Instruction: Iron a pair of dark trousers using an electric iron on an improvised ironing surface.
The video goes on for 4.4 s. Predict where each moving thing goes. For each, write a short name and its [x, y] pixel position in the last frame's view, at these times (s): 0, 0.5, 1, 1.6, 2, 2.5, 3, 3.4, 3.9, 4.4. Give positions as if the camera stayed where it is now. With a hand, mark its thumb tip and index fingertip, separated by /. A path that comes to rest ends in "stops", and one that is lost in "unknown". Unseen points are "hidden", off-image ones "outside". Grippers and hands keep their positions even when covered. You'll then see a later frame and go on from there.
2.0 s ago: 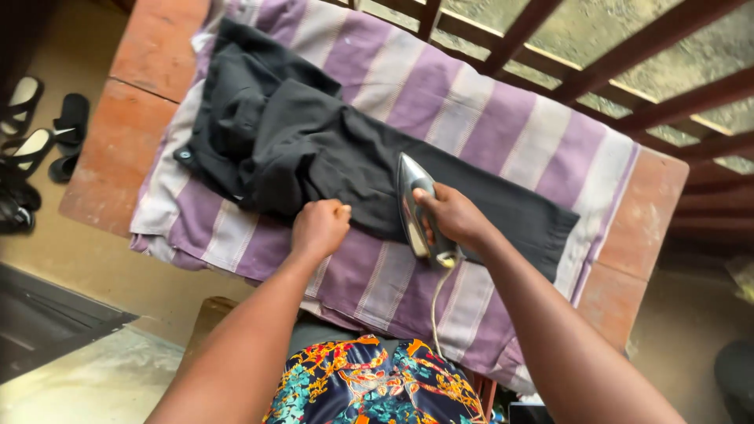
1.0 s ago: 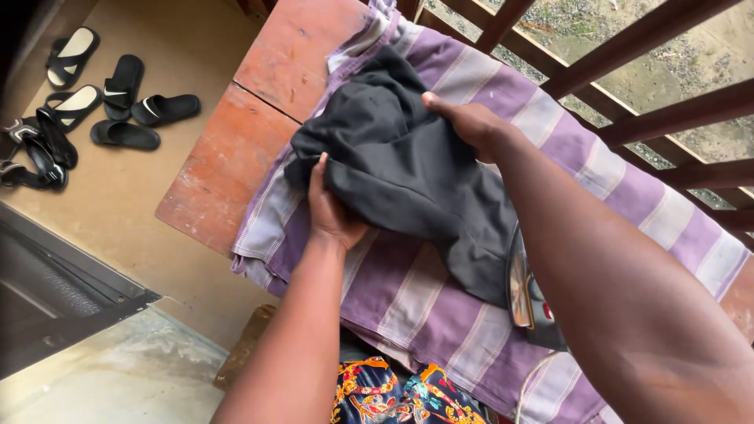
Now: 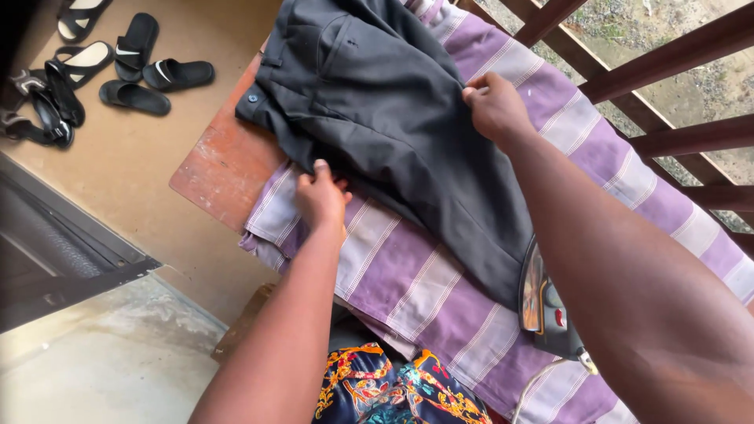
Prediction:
dark trousers: [436, 159] [437, 165] [441, 168] [441, 168] [440, 167] [442, 172] [439, 175] [446, 179] [451, 179] [457, 183]
left hand: [315, 160]/[324, 169] [359, 175]/[370, 176] [371, 179]/[377, 161] [363, 182]/[370, 194] [360, 203]/[371, 214] [378, 213]/[382, 209] [408, 239]/[411, 227] [406, 227]/[393, 231] [399, 223]/[398, 236] [405, 225]/[403, 237]
right hand: [462, 91]/[470, 86] [474, 111]/[467, 107] [462, 120]/[464, 127] [494, 116]/[500, 116] [492, 122]/[478, 119] [486, 129]/[482, 121] [487, 150]/[477, 133] [495, 136]/[498, 124] [530, 127]/[525, 138] [523, 150]/[525, 137]

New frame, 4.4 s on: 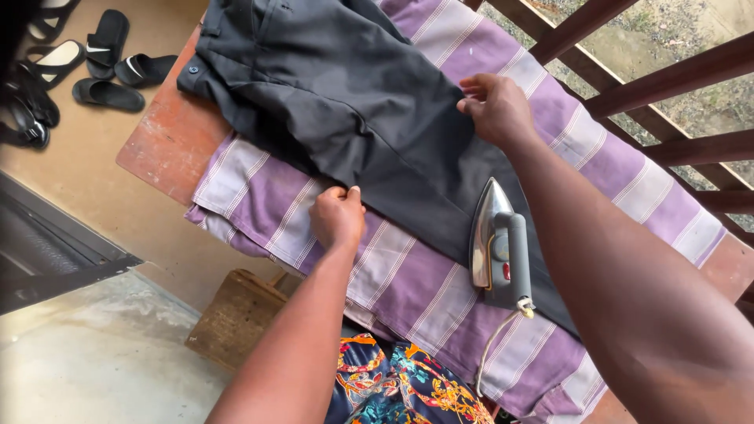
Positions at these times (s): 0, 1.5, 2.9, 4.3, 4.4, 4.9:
dark trousers: [403, 139] [387, 140] stops
grey and silver electric iron: [498, 245] [455, 201] [513, 222] [521, 238] [489, 235] [469, 226]
left hand: [355, 186]/[355, 199] [377, 175]/[399, 132] [436, 201]/[472, 145] [420, 217]/[476, 162] [414, 208]/[464, 149] [440, 184]/[478, 138]
right hand: [465, 100]/[467, 88] [469, 183]/[461, 193] [517, 205]/[505, 213] [524, 220]/[510, 231] [491, 219]/[478, 230] [472, 211]/[470, 226]

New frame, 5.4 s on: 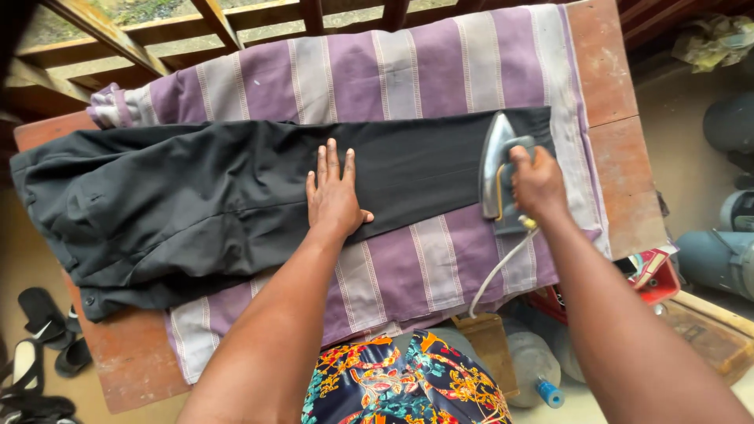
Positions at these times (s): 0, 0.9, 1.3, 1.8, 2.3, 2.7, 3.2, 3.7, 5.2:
grey and silver electric iron: [505, 172] [377, 156] [351, 162] [460, 148] [531, 148] [541, 152] [478, 150] [404, 169] [520, 154]
left hand: [370, 219]/[349, 147] [325, 120]/[319, 124] [306, 118]/[307, 113] [399, 173]/[380, 121] [405, 196]/[388, 127] [405, 197]/[389, 128] [357, 139]/[360, 130] [332, 134]/[327, 136] [397, 198]/[373, 129]
right hand: [514, 147]/[516, 166] [371, 133]/[374, 150] [340, 139]/[355, 152] [461, 125]/[473, 142] [542, 113]/[541, 132] [554, 119]/[551, 141] [479, 127]/[479, 145] [396, 146]/[400, 163] [535, 117]/[527, 139]

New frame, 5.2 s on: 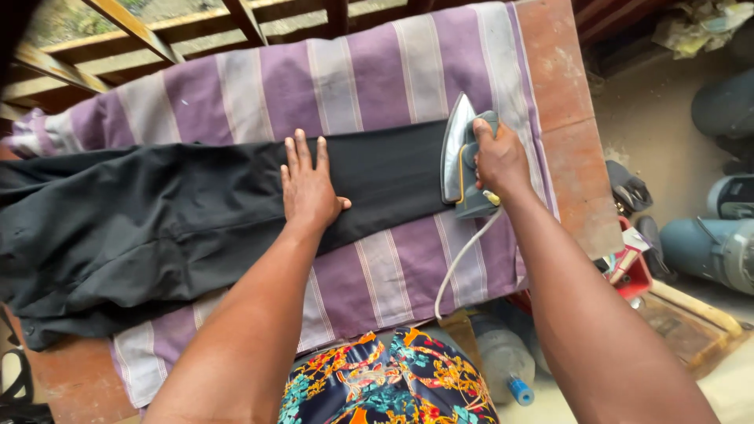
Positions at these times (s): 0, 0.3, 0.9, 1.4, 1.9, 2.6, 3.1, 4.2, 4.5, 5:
grey and silver electric iron: [468, 157] [470, 154] [356, 194] [315, 220] [316, 226] [354, 226] [307, 181] [469, 179] [474, 174] [492, 166]
left hand: [348, 205]/[318, 135] [348, 206]/[318, 136] [306, 236]/[294, 158] [284, 249]/[277, 166] [282, 250]/[275, 169] [277, 249]/[270, 169] [279, 251]/[263, 168] [359, 203]/[342, 157] [369, 218]/[371, 159] [358, 195]/[375, 152]
right hand: [478, 119]/[475, 141] [477, 118]/[479, 142] [345, 184]/[356, 197] [306, 208]/[317, 222] [310, 213]/[333, 215] [350, 210]/[358, 223] [298, 155]/[319, 167] [476, 146]/[478, 165] [484, 133]/[485, 155] [503, 126]/[508, 146]

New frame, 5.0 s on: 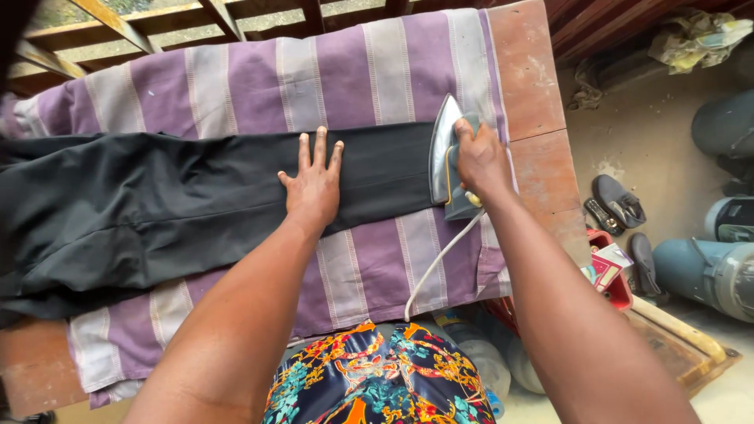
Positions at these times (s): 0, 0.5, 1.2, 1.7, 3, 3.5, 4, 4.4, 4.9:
grey and silver electric iron: [452, 159] [455, 160] [458, 179] [453, 173] [434, 165] [405, 178] [342, 179] [292, 171] [253, 170]
left hand: [320, 185]/[340, 142] [319, 185]/[338, 141] [320, 185]/[339, 141] [319, 182]/[338, 139] [317, 183]/[337, 141] [315, 184]/[333, 140] [285, 216]/[269, 140] [246, 226]/[230, 146] [241, 224]/[224, 143]
right hand: [460, 118]/[470, 140] [460, 123]/[468, 141] [460, 151]/[473, 168] [455, 152]/[460, 174] [438, 133]/[449, 144] [401, 158]/[407, 178] [336, 158]/[343, 177] [284, 147]/[294, 169] [238, 146]/[258, 164]

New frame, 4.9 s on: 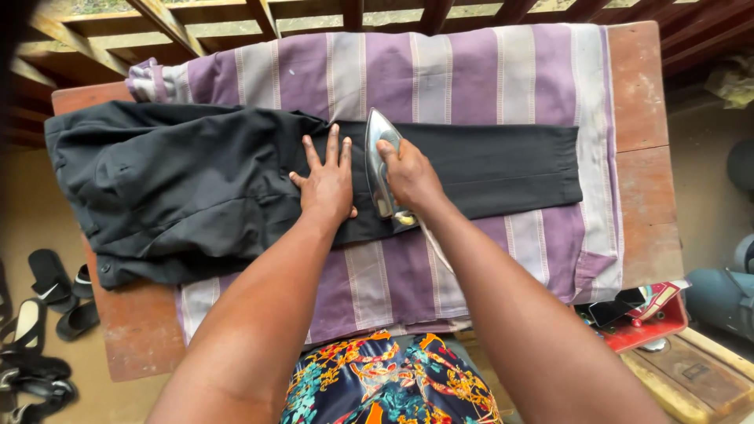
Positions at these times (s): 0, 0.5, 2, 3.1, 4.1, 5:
grey and silver electric iron: [385, 165] [433, 164] [521, 169] [561, 170] [567, 167] [551, 179]
left hand: [351, 215]/[348, 137] [348, 217]/[344, 139] [350, 213]/[348, 135] [419, 211]/[433, 137] [419, 207]/[430, 136] [410, 188]/[428, 136]
right hand: [381, 141]/[387, 160] [442, 136]/[450, 153] [533, 130]/[535, 155] [582, 130]/[573, 156] [586, 131]/[578, 161] [554, 154]/[549, 177]

